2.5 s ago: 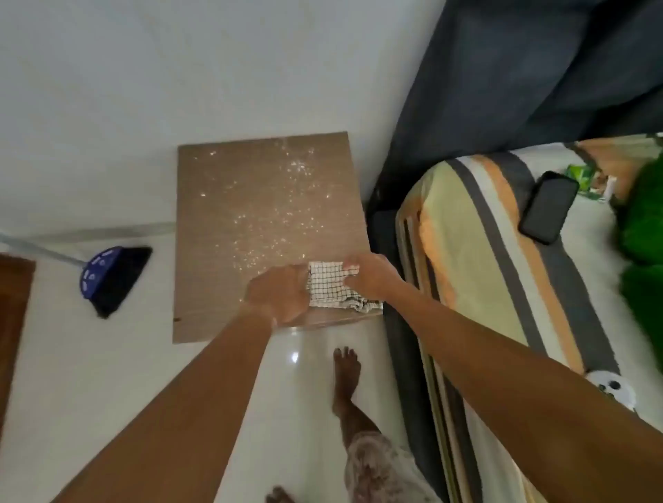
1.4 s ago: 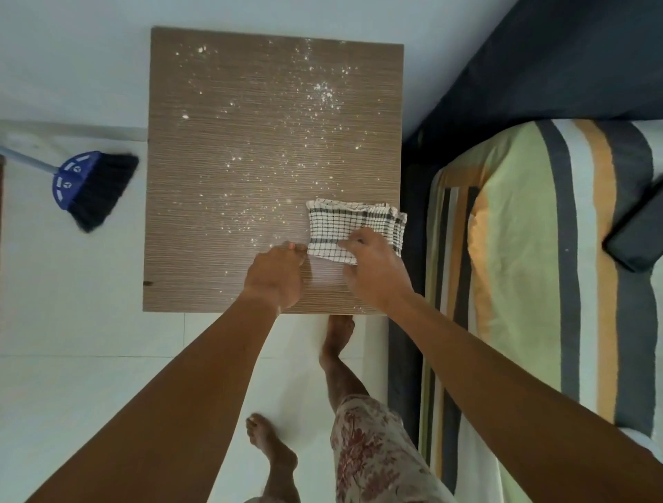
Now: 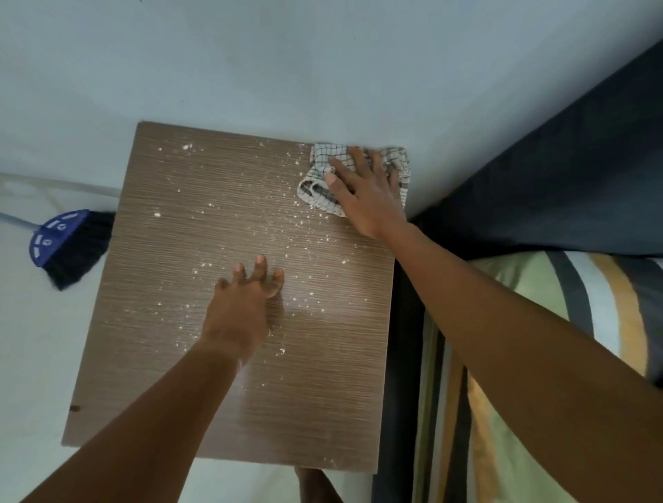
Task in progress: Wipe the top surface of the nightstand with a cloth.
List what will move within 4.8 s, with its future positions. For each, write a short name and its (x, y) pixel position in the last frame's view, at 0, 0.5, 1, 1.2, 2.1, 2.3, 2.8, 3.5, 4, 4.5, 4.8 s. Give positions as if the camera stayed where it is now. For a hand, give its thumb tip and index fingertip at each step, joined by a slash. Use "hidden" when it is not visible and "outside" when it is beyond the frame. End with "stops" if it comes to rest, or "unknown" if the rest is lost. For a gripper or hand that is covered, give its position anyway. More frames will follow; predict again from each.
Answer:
white checkered cloth: (352, 178) (349, 245) (320, 439) (321, 446) (322, 275) (334, 182) (269, 160) (239, 397) (212, 483) (243, 335) (250, 185)
left hand: (274, 316)/(281, 261) (266, 329)/(281, 264) (245, 415)/(248, 367) (249, 423)/(250, 370) (220, 327)/(224, 291) (219, 322)/(225, 263) (220, 316)/(228, 256) (193, 359)/(190, 325) (187, 403)/(188, 362) (158, 338)/(164, 319) (163, 313)/(168, 252)
right hand: (331, 177)/(333, 157) (325, 253)/(328, 223) (280, 458)/(298, 407) (293, 457)/(298, 430) (318, 246)/(316, 250) (329, 151)/(327, 159) (261, 170)/(268, 145) (235, 418)/(236, 376) (231, 495)/(213, 473) (236, 321)/(242, 292) (247, 177)/(255, 151)

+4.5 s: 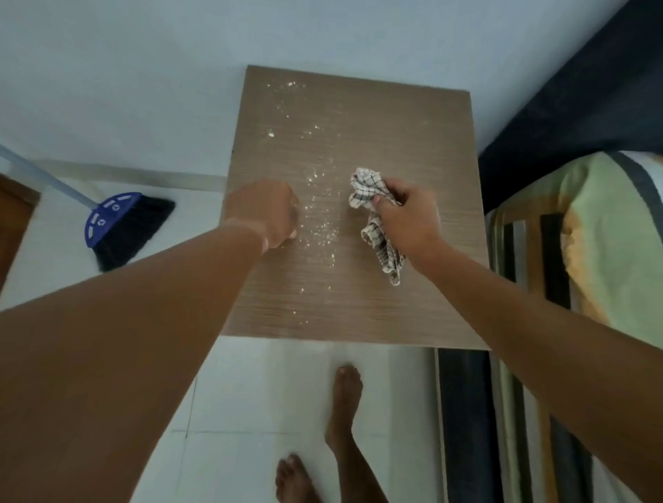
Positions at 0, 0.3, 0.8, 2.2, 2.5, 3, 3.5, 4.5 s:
white checkered cloth: (376, 216) (359, 104) (300, 86) (298, 284) (305, 161) (265, 78) (238, 104) (260, 361)
left hand: (296, 225)/(295, 213) (291, 212)/(285, 167) (291, 207)/(286, 160) (265, 281)/(255, 258) (253, 203)/(240, 196) (256, 168)/(238, 151) (253, 171)/(236, 151) (203, 333)/(206, 316)
right hand: (375, 196)/(375, 176) (361, 93)/(364, 75) (307, 93)/(301, 79) (314, 294)/(305, 278) (310, 154)/(299, 164) (273, 79)/(272, 72) (243, 105)/(239, 93) (293, 358)/(263, 351)

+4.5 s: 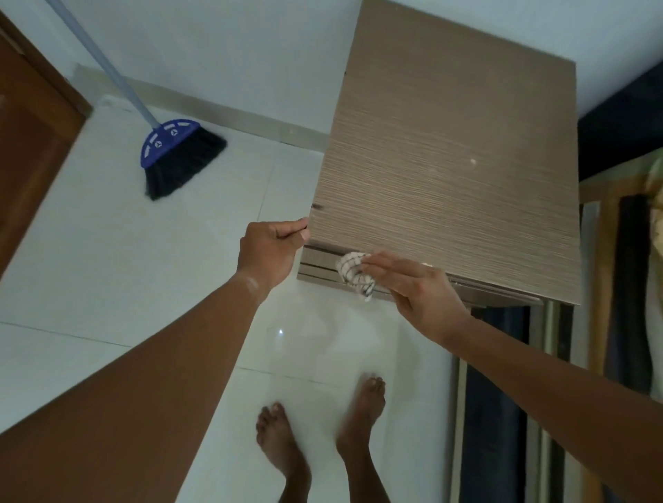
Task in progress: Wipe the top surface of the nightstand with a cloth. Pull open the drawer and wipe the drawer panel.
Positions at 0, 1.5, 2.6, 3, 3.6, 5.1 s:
white checkered cloth: (356, 274) (555, 235) (409, 269) (535, 303) (484, 325) (356, 268)
brown wood-grain drawer: hidden (415, 280) (415, 280) (414, 292) (410, 312) (390, 327)
left hand: (308, 235)/(308, 222) (391, 266)/(384, 228) (372, 283)/(376, 256) (433, 304)/(440, 292) (418, 320)/(431, 311) (277, 283)/(311, 260)
right hand: (389, 277)/(365, 263) (550, 250)/(560, 234) (399, 277)/(404, 262) (534, 316)/(530, 307) (450, 319)/(459, 300) (341, 276)/(345, 259)

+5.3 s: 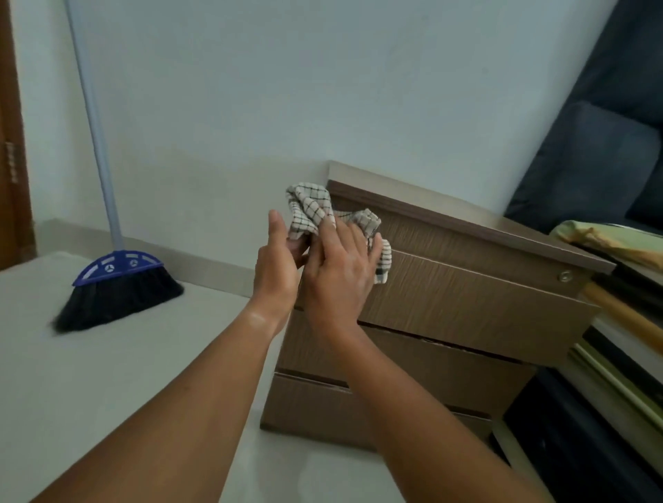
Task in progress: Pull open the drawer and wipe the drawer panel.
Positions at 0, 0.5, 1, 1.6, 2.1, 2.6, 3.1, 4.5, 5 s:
white checkered cloth: (331, 223) (431, 270) (348, 311) (447, 266) (564, 296) (439, 355) (465, 372) (514, 395) (463, 377)
brown wood-grain drawer: (440, 306) (443, 303) (454, 313) (459, 305) (445, 303) stops
brown wood-grain drawer: (406, 369) (406, 369) (406, 369) (406, 369) (406, 369) (395, 365) (400, 379) (387, 372) (388, 371)
left hand: (276, 216)/(324, 229) (295, 216)/(322, 226) (332, 242)/(326, 231) (365, 264)/(315, 223) (427, 357)/(427, 300) (391, 360)/(397, 336) (400, 351)/(403, 335) (427, 344)/(410, 339) (427, 341)/(410, 339)
right hand: (321, 240)/(319, 221) (408, 297)/(408, 268) (366, 344)/(338, 322) (434, 291)/(453, 257) (564, 313)/(573, 299) (444, 367)/(437, 337) (448, 361)/(453, 357) (460, 380)/(481, 355) (465, 381)/(478, 352)

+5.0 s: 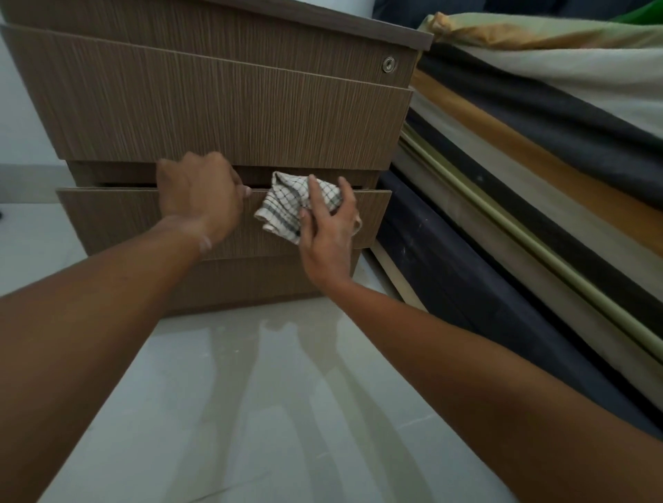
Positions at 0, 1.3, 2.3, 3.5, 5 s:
white checkered cloth: (304, 206) (283, 196) (125, 197) (185, 256) (329, 225)
brown wood-grain drawer: (233, 224) (232, 223) (241, 222) (245, 224) (245, 215)
left hand: (247, 175)/(235, 179) (236, 173)/(239, 180) (21, 151)/(89, 186) (81, 183)/(85, 192) (248, 240)/(253, 181)
right hand: (305, 210)/(315, 177) (253, 233)/(262, 198) (124, 226)/(82, 182) (210, 287)/(174, 257) (336, 226)/(331, 221)

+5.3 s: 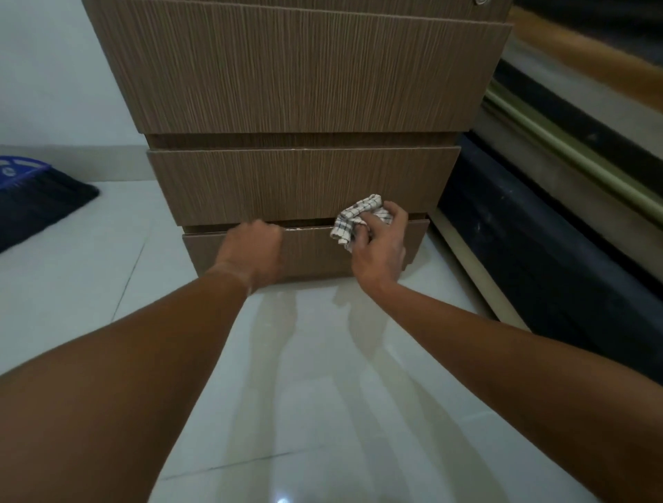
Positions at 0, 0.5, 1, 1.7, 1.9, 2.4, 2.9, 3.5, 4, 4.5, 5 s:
white checkered cloth: (359, 221) (312, 242) (378, 249) (424, 261) (386, 267) (354, 281) (441, 238) (345, 243) (235, 255) (248, 281) (226, 285)
brown wood-grain drawer: (308, 252) (311, 266) (311, 270) (312, 267) (310, 267) (309, 266) (311, 267) (297, 270) (298, 265) (280, 270) (288, 269)
left hand: (278, 247)/(277, 244) (268, 244)/(278, 235) (297, 248)/(296, 244) (304, 243)/(304, 241) (303, 242)/(305, 242) (303, 240)/(304, 239) (303, 238)/(300, 237) (244, 248)/(256, 240) (169, 202)/(184, 238) (166, 198)/(189, 240) (203, 216)/(192, 260)
right hand: (361, 226)/(360, 217) (313, 258)/(310, 245) (377, 261)/(372, 233) (402, 269)/(410, 271) (358, 257)/(390, 268) (351, 266)/(330, 281) (436, 233)/(442, 248) (323, 274)/(327, 241) (221, 290)/(193, 247) (272, 299)/(234, 288) (244, 306)/(216, 295)

